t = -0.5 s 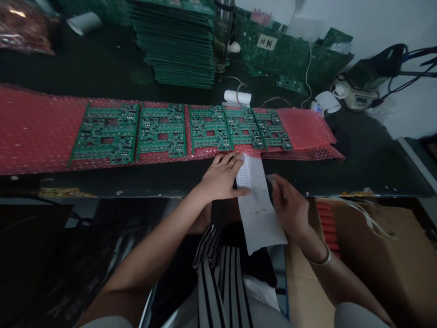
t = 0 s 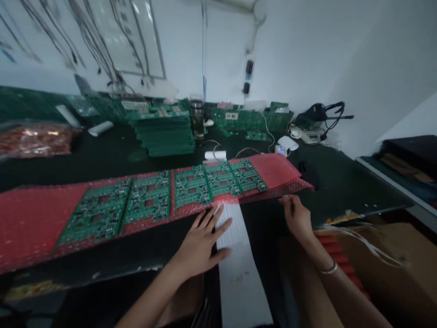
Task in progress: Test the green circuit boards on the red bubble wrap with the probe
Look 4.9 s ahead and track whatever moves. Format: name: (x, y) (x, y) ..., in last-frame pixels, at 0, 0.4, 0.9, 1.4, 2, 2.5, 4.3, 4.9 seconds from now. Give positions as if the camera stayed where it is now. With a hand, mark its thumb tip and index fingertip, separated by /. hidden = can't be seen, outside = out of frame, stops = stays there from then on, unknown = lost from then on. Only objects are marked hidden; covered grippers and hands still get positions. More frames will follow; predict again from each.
test probe with thin wire lead: (210, 141) (210, 141) (210, 141) (210, 141) (210, 141) (210, 141) (207, 140) (262, 139)
long red bubble wrap sheet: (167, 198) (166, 194) (168, 198) (172, 214) (178, 208) stops
left hand: (229, 252)/(233, 221) (216, 232)/(222, 209) (167, 219)/(163, 203) (186, 244)/(184, 215) (217, 256)/(227, 232) (227, 261)/(231, 236) (213, 144)/(208, 142) (266, 149)/(261, 137)
right hand: (286, 198)/(284, 200) (291, 167)/(296, 173) (290, 184)/(296, 183) (308, 177)/(311, 181) (257, 148)/(259, 147) (291, 200)/(293, 188) (298, 166)/(313, 167) (268, 139)/(261, 140)

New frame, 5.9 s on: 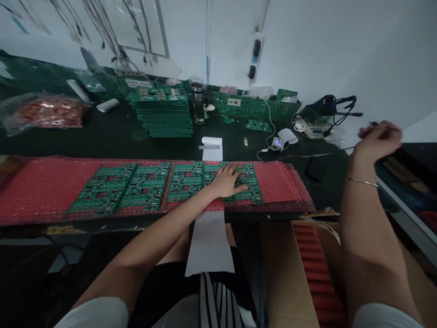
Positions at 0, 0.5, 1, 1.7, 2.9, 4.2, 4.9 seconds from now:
test probe with thin wire lead: (372, 128) (266, 157) (264, 162) (264, 161) (240, 148) (268, 159) (251, 164)
left hand: (246, 187)/(241, 171) (239, 169)/(241, 165) (219, 233)/(220, 228) (221, 230)/(224, 222) (218, 229)/(222, 218) (216, 229)/(219, 229) (234, 191)/(235, 192)
right hand: (368, 124)/(362, 126) (266, 158)/(264, 161) (262, 160)/(260, 163) (262, 160)/(260, 163) (238, 145)/(237, 151) (267, 159)/(268, 158) (248, 164)/(246, 166)

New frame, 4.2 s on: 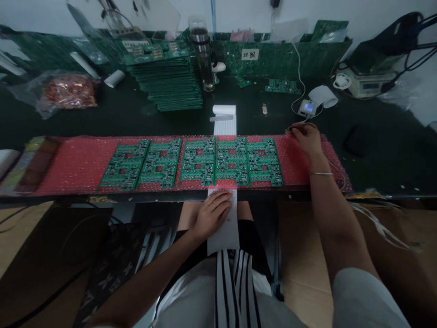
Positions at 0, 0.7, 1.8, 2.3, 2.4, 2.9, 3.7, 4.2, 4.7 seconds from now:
test probe with thin wire lead: (292, 128) (270, 135) (268, 134) (267, 133) (267, 133) (267, 134) (277, 162) stops
left hand: (228, 206)/(232, 206) (248, 168)/(249, 169) (253, 159)/(254, 161) (264, 148)/(265, 150) (264, 147)/(266, 149) (266, 150)/(269, 149) (259, 168)/(265, 160) (231, 205)/(235, 200) (234, 205)/(236, 206)
right hand: (291, 128)/(292, 128) (265, 136)/(264, 138) (263, 136)/(260, 139) (264, 136)/(261, 137) (264, 136)/(261, 137) (265, 135)/(262, 139) (273, 165)/(270, 165) stops

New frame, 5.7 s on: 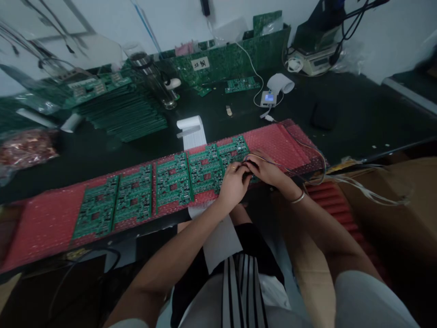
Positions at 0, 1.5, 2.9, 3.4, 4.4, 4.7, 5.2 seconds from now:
test probe with thin wire lead: (248, 159) (232, 158) (234, 160) (234, 158) (207, 139) (205, 142) (207, 144)
left hand: (248, 175)/(250, 173) (199, 227)/(197, 212) (200, 183)/(205, 185) (224, 157)/(228, 159) (225, 178)/(224, 164) (203, 208)/(203, 204) (199, 220)/(199, 214)
right hand: (245, 163)/(244, 166) (232, 165)/(229, 164) (233, 164)/(232, 163) (234, 163)/(232, 163) (199, 140)/(210, 144) (200, 144)/(209, 149) (203, 145)/(207, 148)

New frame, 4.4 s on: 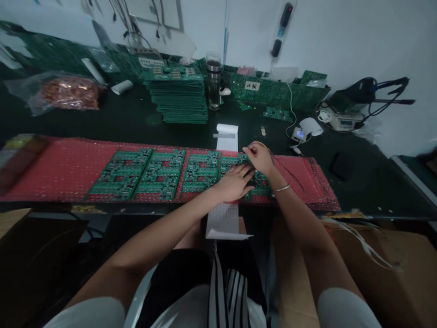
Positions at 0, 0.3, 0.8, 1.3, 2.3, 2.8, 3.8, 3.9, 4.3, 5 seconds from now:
test probe with thin wire lead: (249, 148) (243, 150) (243, 151) (243, 151) (243, 150) (242, 151) (249, 177) (248, 179) (244, 180) (243, 179)
left hand: (253, 187)/(254, 174) (229, 207)/(229, 204) (217, 217)/(220, 211) (212, 218)/(216, 220) (238, 161)/(239, 165) (237, 162)/(240, 163) (242, 191)/(238, 165) (240, 212)/(236, 174) (222, 231)/(220, 209) (214, 218)/(219, 215)
right hand: (243, 147)/(248, 153) (240, 150)/(243, 156) (240, 151)/(240, 155) (241, 152)/(241, 154) (242, 151)/(239, 154) (241, 151)/(240, 154) (245, 179)/(246, 181) (245, 181)/(245, 181) (241, 181)/(241, 182) (240, 180)/(240, 180)

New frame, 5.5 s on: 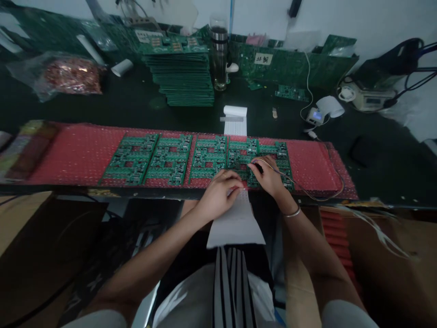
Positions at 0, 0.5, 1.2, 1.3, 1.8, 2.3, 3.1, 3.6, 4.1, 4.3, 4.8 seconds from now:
test probe with thin wire lead: (253, 163) (252, 162) (246, 153) (242, 152) (240, 157) (241, 157) (240, 157) (240, 158) (244, 145) (226, 131) (216, 133)
left hand: (240, 187)/(243, 191) (249, 178)/(250, 180) (249, 191)/(251, 183) (248, 196)/(252, 182) (228, 210)/(225, 197) (228, 202)/(229, 200) (229, 150)/(232, 154) (233, 152)/(235, 155) (235, 163)/(235, 160) (238, 167)/(235, 159) (230, 209)/(226, 195)
right hand: (249, 165)/(248, 166) (250, 164)/(248, 166) (246, 153)/(243, 156) (240, 153)/(236, 156) (240, 161)/(235, 163) (239, 161)/(235, 162) (238, 161)/(234, 162) (238, 161)/(234, 163) (242, 146)/(242, 148) (222, 127)/(227, 136) (210, 132)/(217, 138)

